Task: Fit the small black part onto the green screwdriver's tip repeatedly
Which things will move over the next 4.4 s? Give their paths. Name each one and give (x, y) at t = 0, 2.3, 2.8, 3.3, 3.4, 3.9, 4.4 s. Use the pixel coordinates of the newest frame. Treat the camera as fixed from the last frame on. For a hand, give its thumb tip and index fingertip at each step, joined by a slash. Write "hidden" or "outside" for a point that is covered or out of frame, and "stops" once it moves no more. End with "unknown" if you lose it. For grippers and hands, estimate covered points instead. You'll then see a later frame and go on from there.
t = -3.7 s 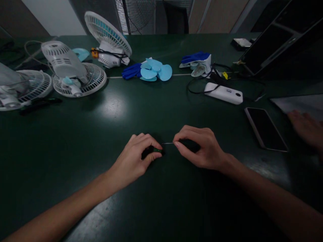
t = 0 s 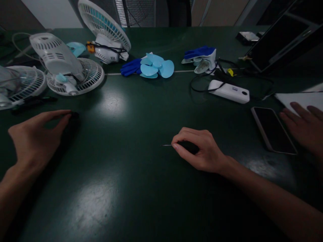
dark green screwdriver: (185, 146) (187, 145) (189, 142) (181, 142) (181, 142) (176, 146) (174, 146)
right hand: (176, 149)/(173, 147) (178, 146)/(175, 144) (182, 141)/(179, 141) (174, 143)/(171, 142) (174, 143)/(171, 142) (171, 147)/(166, 146) (169, 147)/(164, 145)

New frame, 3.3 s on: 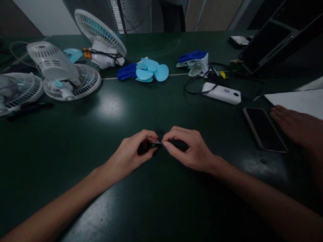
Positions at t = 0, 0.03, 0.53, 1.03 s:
dark green screwdriver: (175, 143) (175, 143) (170, 148) (168, 148)
right hand: (168, 145)/(165, 144) (168, 144)/(165, 144) (165, 149)/(160, 148) (163, 149)/(159, 147)

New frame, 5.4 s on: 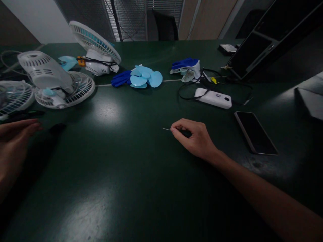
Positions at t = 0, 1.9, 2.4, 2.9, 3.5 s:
dark green screwdriver: (183, 132) (182, 132) (183, 133) (182, 133) (177, 147)
small black part: (58, 128) hidden hidden (60, 127) (150, 154)
right hand: (173, 131)/(171, 131) (173, 131)/(171, 132) (173, 132)/(171, 132) (173, 132)/(171, 132) (170, 149)/(167, 148)

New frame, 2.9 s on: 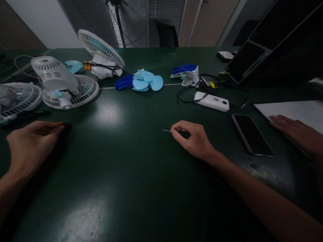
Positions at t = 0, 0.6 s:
dark green screwdriver: (182, 133) (178, 147)
small black part: (67, 126) (152, 152)
left hand: (66, 130)/(62, 125) (154, 157)/(157, 152)
right hand: (174, 132)/(172, 133) (171, 148)/(168, 147)

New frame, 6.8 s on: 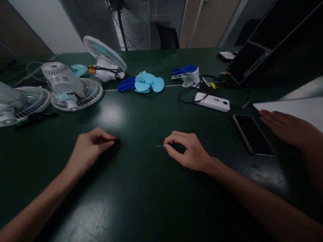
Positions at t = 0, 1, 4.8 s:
small black part: (116, 141) (152, 150) hidden
left hand: (122, 144)/(121, 143) (153, 154)/(157, 150) unknown

